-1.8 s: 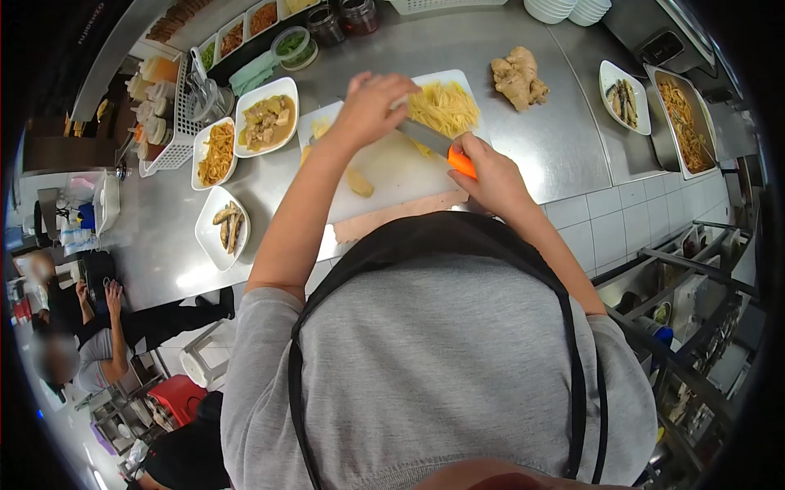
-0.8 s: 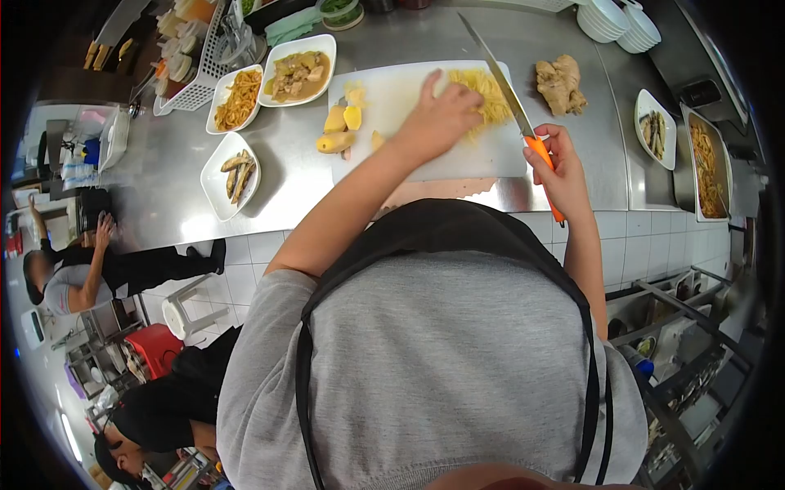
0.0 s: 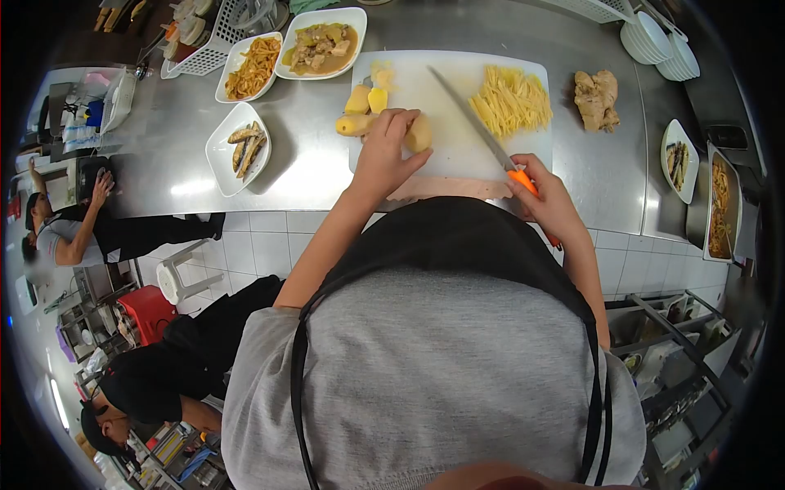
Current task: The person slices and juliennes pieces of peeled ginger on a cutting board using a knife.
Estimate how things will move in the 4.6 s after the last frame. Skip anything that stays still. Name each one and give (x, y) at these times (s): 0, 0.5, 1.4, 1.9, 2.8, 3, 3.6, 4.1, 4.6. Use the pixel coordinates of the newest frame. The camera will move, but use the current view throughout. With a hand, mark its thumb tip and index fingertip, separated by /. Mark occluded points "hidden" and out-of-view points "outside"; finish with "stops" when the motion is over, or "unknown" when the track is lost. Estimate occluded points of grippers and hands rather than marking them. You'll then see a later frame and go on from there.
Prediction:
knife with orange handle: (497, 149) (501, 142) (523, 129) (537, 123) (495, 146) (492, 143) (486, 133) (472, 134) (475, 136)
peeled ginger piece: (418, 134) (430, 116) (435, 134) (436, 141) (431, 120) (431, 117) (435, 122) stops
left hand: (428, 154)/(418, 111) (436, 133)/(429, 112) (420, 143)/(417, 117) (437, 161)/(432, 124) (438, 124)/(428, 110) (440, 130)/(426, 101) (445, 144)/(439, 106) (448, 129)/(438, 116) (441, 132)/(434, 117)
right hand: (509, 183)/(512, 167) (514, 173)/(517, 156) (522, 164)/(527, 138) (547, 151)/(550, 124) (507, 172)/(505, 157) (507, 167)/(505, 157) (503, 162)/(499, 151) (506, 174)/(494, 153) (508, 186)/(501, 157)

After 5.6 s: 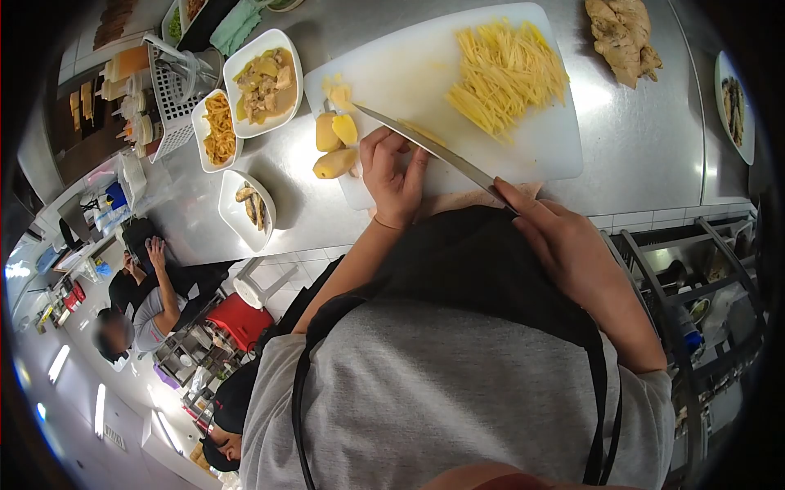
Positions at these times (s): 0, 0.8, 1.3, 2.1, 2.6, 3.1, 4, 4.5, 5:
knife with orange handle: (461, 164) (458, 162) (466, 165) (465, 163) (443, 145) (464, 167) (461, 161) (444, 144) (462, 165)
right hand: (518, 227)/(503, 183) (516, 218)/(499, 179) (529, 217)/(504, 178) (521, 211)/(498, 178) (498, 190)/(482, 162) (523, 225)/(508, 190) (521, 210)/(502, 178) (500, 183)/(483, 158) (522, 221)/(505, 184)

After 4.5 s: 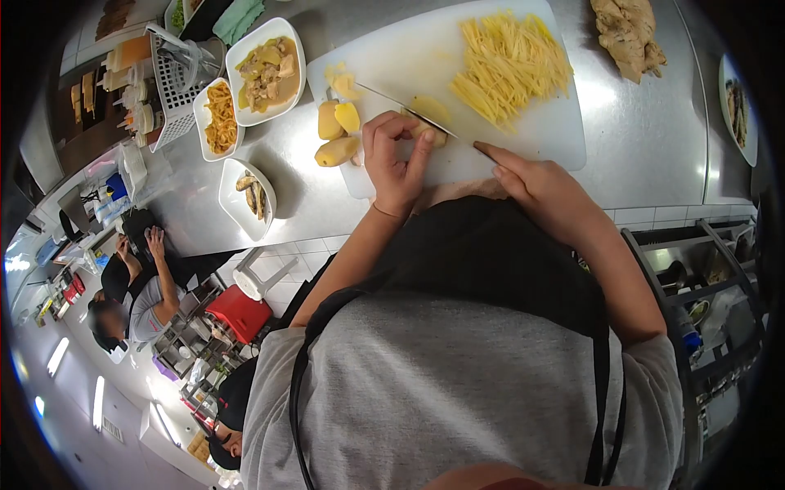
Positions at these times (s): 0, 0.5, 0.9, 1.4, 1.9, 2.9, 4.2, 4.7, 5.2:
knife with orange handle: (446, 132) (465, 154) (466, 155) (462, 145) (470, 157) (465, 154) (450, 139) (444, 134) (456, 152)
right hand: (503, 173)/(486, 148) (524, 211)/(508, 173) (519, 215)/(506, 176) (524, 202)/(507, 167) (529, 215)/(514, 182) (524, 213)/(505, 173) (500, 185)/(486, 156) (491, 172)/(478, 149) (509, 209)/(499, 174)

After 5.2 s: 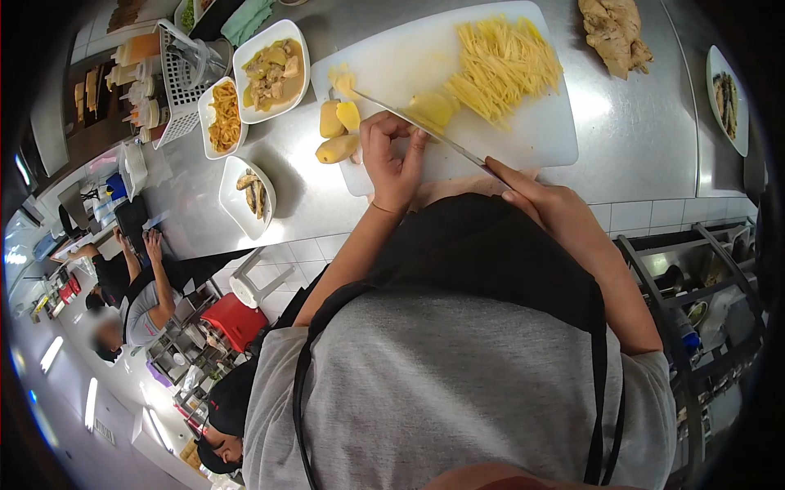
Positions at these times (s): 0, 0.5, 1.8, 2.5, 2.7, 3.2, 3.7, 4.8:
knife with orange handle: (453, 145) (451, 141) (438, 127) (450, 143) (449, 141) (442, 135) (432, 125) (444, 140)
right hand: (504, 197)/(493, 165) (505, 191)/(494, 162) (486, 158)/(475, 143) (501, 194)/(489, 162) (501, 188)/(488, 158) (490, 179)/(475, 152) (476, 157)/(468, 141) (495, 189)/(485, 165)

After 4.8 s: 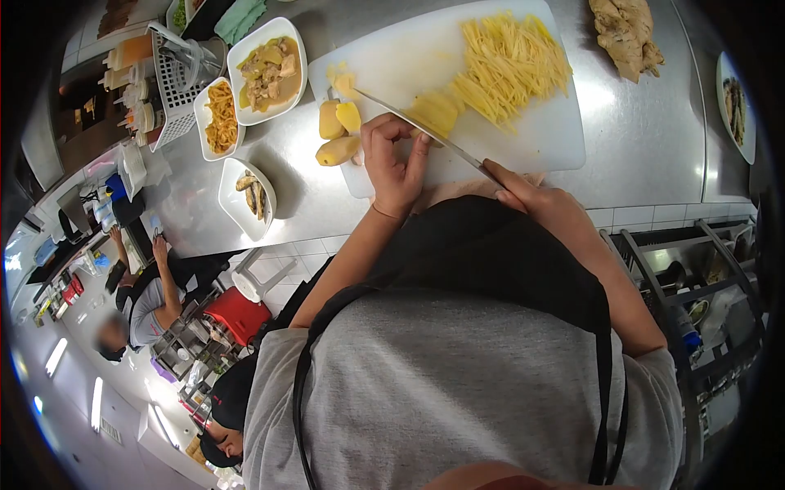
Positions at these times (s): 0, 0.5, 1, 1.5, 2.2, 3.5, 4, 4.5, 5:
knife with orange handle: (449, 145) (445, 138) (440, 130) (449, 139) (463, 153) (462, 149) (459, 151) stops
peeled ginger piece: (420, 135) (425, 133) (428, 130) (420, 126) hidden (387, 143) stops
left hand: (425, 135)/(407, 127) (430, 134)/(409, 128) (431, 136)/(410, 125) (436, 148)/(402, 126) (413, 155)/(406, 131) (422, 118)/(418, 105) (430, 116)/(434, 86) (428, 118)/(425, 96) (429, 119)/(431, 101)
right hand: (501, 197)/(490, 171) (491, 187)/(482, 158) (481, 164)/(473, 149) (478, 164)/(499, 161) (493, 194)/(493, 164) (487, 191)/(493, 160) unknown

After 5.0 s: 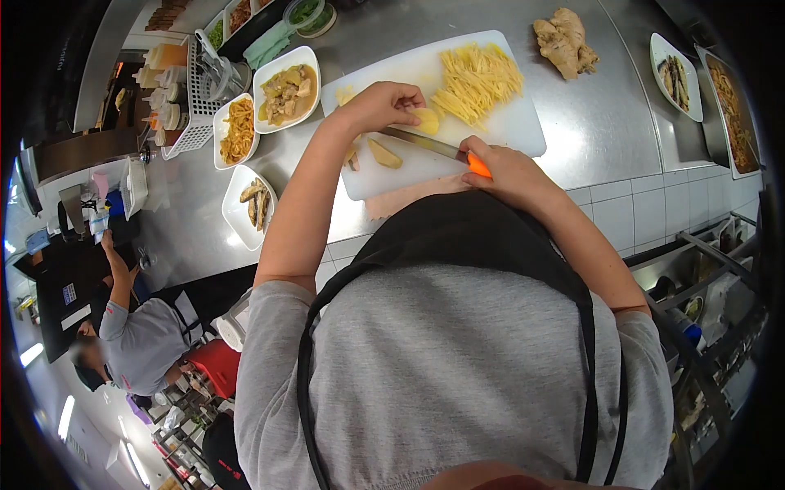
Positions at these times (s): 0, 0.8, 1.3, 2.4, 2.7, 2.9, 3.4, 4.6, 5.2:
knife with orange handle: (437, 147) (498, 166) (531, 161) (446, 127) (438, 124) (438, 125) (441, 131) (437, 128) (444, 134)
stack of thin ginger slices: (424, 120) (430, 118) (415, 128) (432, 138) (434, 135) (429, 135) stops
left hand: (416, 125)/(418, 112) (424, 126)/(423, 105) (408, 138)/(407, 123) (422, 150)/(419, 139) (426, 159)/(428, 145) (422, 168)/(427, 146) (418, 164)/(426, 144) (421, 169)/(428, 144) (420, 172)/(428, 144)
right hand: (467, 180)/(468, 153) (544, 204)/(540, 178) (569, 200)/(569, 185) (475, 153)/(484, 146) (463, 155)/(472, 147) (463, 154)/(474, 145) (463, 159)/(473, 150) stops

